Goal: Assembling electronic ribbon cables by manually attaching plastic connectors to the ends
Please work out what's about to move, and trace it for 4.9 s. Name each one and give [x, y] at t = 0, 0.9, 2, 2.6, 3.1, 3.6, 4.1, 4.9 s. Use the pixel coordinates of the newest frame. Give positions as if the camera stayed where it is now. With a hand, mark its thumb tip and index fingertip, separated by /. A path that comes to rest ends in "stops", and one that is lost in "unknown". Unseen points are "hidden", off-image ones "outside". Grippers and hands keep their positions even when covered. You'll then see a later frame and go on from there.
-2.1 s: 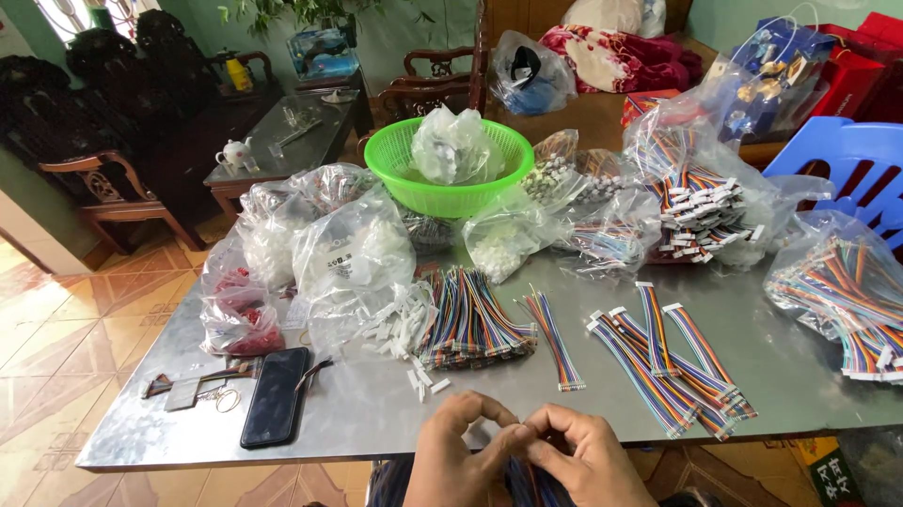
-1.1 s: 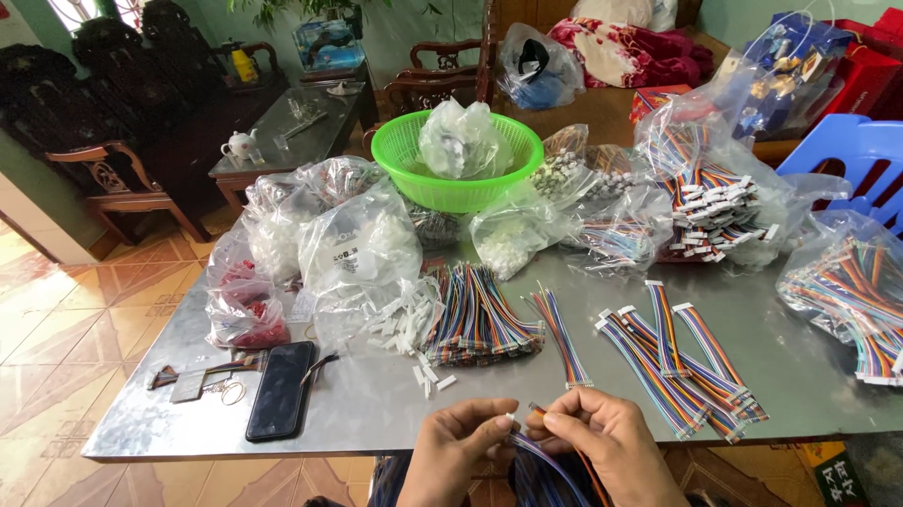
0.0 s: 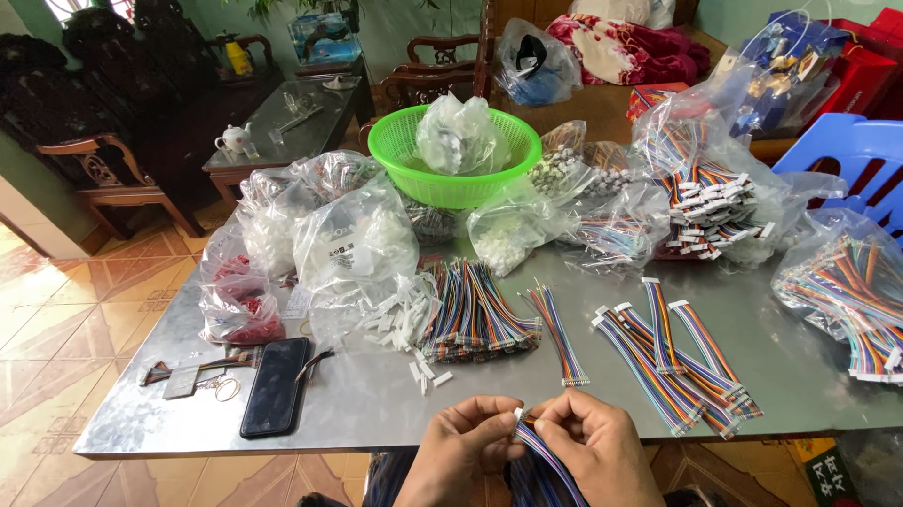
multicolored ribbon cable: [556, 470] [542, 466] [542, 457] [537, 462] [529, 459] [537, 458] [645, 329] [637, 347]
right hand: [539, 423]/[543, 436] [551, 427]/[555, 439] [538, 422]/[537, 433] [533, 422]/[538, 435] [530, 425]/[536, 438] [527, 445]/[537, 463] [607, 331]/[632, 337] [612, 355]/[611, 338]

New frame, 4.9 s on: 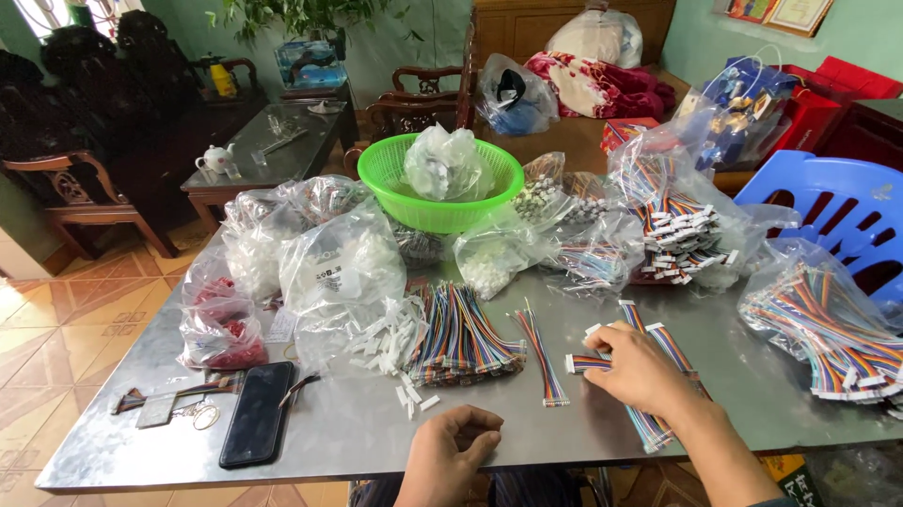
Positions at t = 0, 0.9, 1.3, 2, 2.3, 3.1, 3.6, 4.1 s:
multicolored ribbon cable: [618, 368] [656, 351] stops
multicolored ribbon cable: [540, 355] [539, 351] [554, 371] [519, 417] [516, 429] [533, 459] [538, 483] [527, 506]
left hand: [496, 437]/[501, 431] [495, 440]/[500, 433] [514, 433]/[518, 429] [516, 449]/[511, 466] [514, 459]/[513, 474] unknown
right hand: [595, 376]/[593, 359] [533, 367]/[564, 375] [559, 385]/[551, 387] [518, 441]/[521, 454] [524, 441]/[526, 453] [523, 436]/[524, 445] [517, 443]/[526, 454] [503, 471]/[521, 489]

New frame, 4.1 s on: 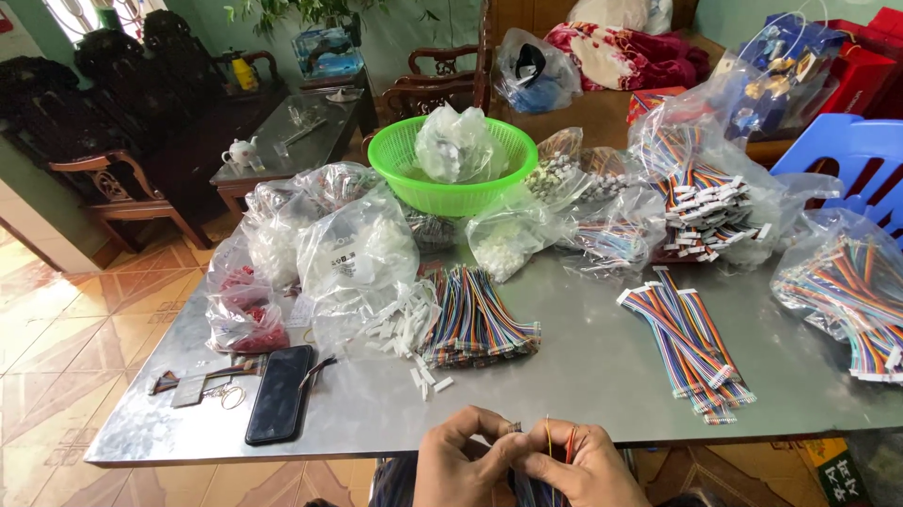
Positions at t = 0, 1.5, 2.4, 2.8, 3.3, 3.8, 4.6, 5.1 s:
multicolored ribbon cable: [533, 487] [552, 422] [537, 463] [535, 464] [535, 472] stops
small white plastic connector: [443, 384] hidden [511, 417] [517, 423] stops
left hand: [527, 436]/[509, 443] [456, 396]/[457, 389] [507, 412]/[512, 408] [512, 418]/[515, 414] [523, 435]/[523, 426] stops
right hand: [513, 453]/[532, 470] [537, 419]/[547, 441] [531, 431]/[524, 443] [532, 430]/[549, 454] [546, 436]/[556, 457] [537, 442]/[545, 462] [532, 432]/[545, 454] [538, 431]/[548, 452]

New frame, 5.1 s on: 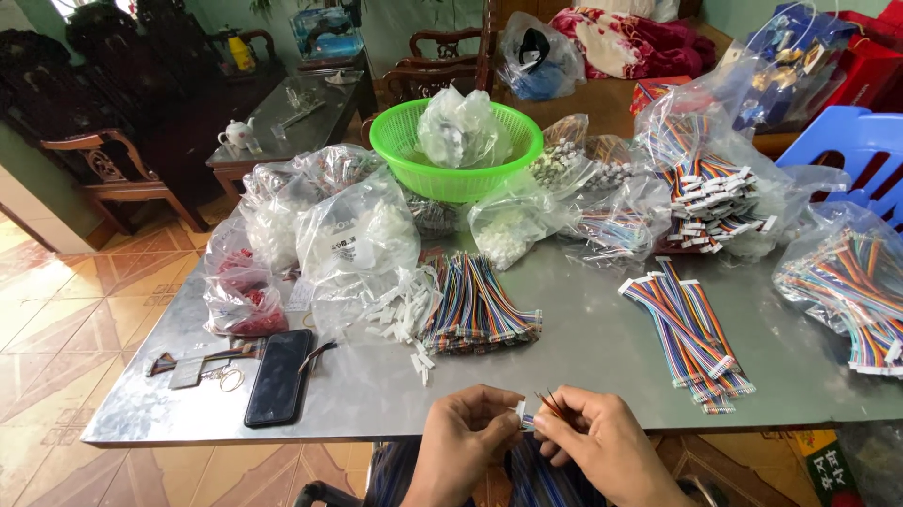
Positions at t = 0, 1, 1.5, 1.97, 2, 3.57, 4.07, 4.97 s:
multicolored ribbon cable: [532, 462] [531, 464] [529, 467] [523, 464] [522, 464] [528, 425] [531, 432] [524, 470]
small white plastic connector: [521, 413] [519, 411] [522, 405] [513, 408] [511, 407] [504, 338] [515, 346] [509, 393]
left hand: [517, 416]/[523, 406] [510, 406]/[519, 408] [520, 407]/[521, 421] [507, 405]/[505, 428] [505, 405]/[504, 427] [551, 472]/[546, 484] unknown
right hand: [537, 416]/[547, 438] [529, 421]/[532, 441] [530, 417]/[545, 441] [521, 421]/[529, 433] [519, 421]/[528, 433] [533, 424]/[522, 427] [536, 422]/[535, 430] [519, 438]/[524, 451]

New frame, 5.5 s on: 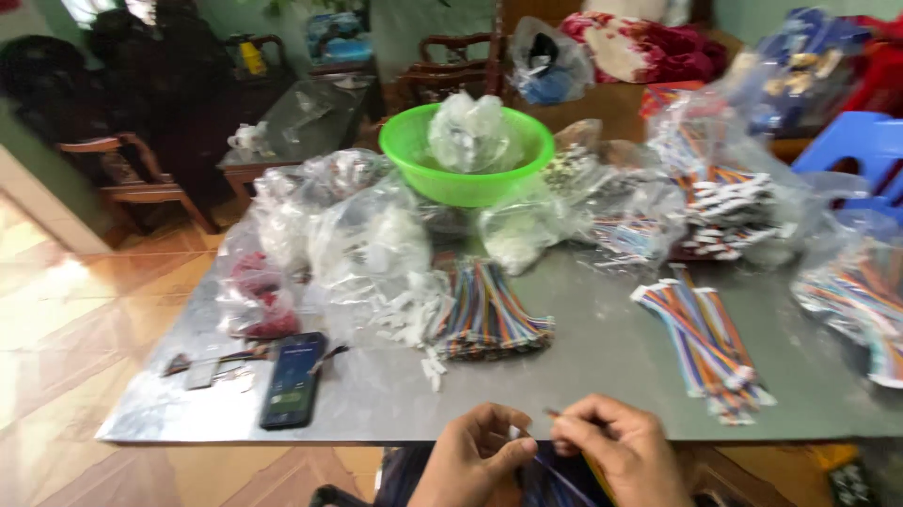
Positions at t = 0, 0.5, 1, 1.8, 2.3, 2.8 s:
small white plastic connector: [515, 431] [518, 425] [527, 422] [533, 424] stops
left hand: [535, 440]/[531, 432] [520, 428]/[526, 416] [520, 424]/[524, 412] [525, 426]/[531, 414] [536, 430]/[536, 417] [535, 429]/[533, 415]

